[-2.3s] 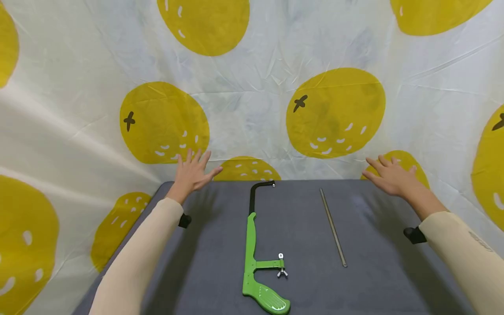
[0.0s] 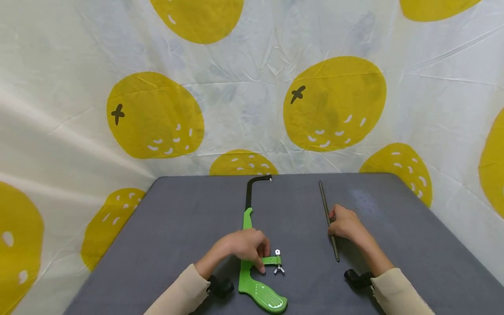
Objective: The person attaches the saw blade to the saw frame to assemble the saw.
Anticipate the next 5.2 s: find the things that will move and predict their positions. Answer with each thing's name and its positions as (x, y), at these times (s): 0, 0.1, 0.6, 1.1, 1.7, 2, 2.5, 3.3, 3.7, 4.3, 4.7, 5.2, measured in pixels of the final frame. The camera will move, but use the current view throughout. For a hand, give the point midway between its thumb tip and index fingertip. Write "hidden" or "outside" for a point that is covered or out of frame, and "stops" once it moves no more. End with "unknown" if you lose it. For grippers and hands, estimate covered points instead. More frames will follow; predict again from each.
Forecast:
thin metal saw blade: (328, 219) (328, 219) (328, 217) (320, 212) (302, 207) (291, 205) (283, 207) (280, 209) (280, 208) (278, 208) (276, 210) (274, 210)
right hand: (338, 226) (338, 226) (335, 229) (324, 219) (308, 209) (298, 208) (290, 209) (287, 212) (287, 212) (285, 213) (284, 219) (283, 222)

